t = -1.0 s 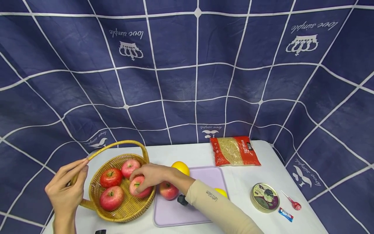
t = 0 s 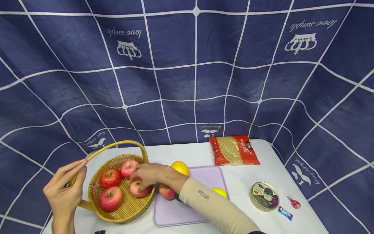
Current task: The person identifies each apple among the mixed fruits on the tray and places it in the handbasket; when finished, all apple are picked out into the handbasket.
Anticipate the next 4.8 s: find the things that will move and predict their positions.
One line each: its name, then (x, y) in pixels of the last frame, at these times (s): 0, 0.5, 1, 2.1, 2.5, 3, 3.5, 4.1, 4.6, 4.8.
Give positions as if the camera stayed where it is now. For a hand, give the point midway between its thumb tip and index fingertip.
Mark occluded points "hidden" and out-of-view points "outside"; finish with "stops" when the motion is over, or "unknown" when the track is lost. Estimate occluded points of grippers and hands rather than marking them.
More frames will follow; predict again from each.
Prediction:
pale pink-red apple: (140, 187) (139, 184) (140, 183) (141, 181) stops
right hand: (131, 192) (132, 187) (132, 186) (134, 183) (134, 183) (133, 183) (136, 179) (152, 182) (160, 191) (161, 193)

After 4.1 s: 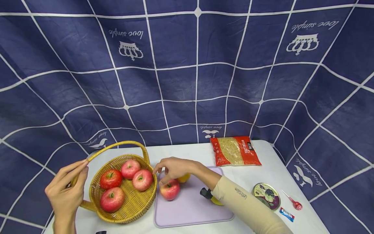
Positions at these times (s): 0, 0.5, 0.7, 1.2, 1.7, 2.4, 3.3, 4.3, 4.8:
red apple with yellow patch: (169, 189) (170, 190) (170, 192) (169, 197) (169, 199) (170, 201) stops
right hand: (154, 183) (161, 191) (162, 193) (162, 200) (162, 204) (161, 207) stops

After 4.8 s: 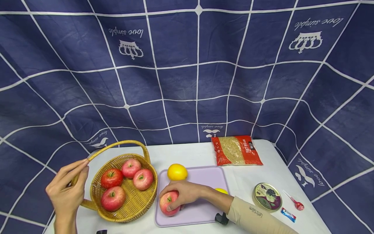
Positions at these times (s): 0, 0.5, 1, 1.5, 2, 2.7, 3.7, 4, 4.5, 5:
red apple with yellow patch: (170, 203) (169, 200) (164, 194) (153, 191) (142, 194) (134, 199) (132, 204) (133, 204) (133, 203) hidden
right hand: (161, 208) (160, 205) (155, 197) (144, 193) (132, 197) (122, 202) stops

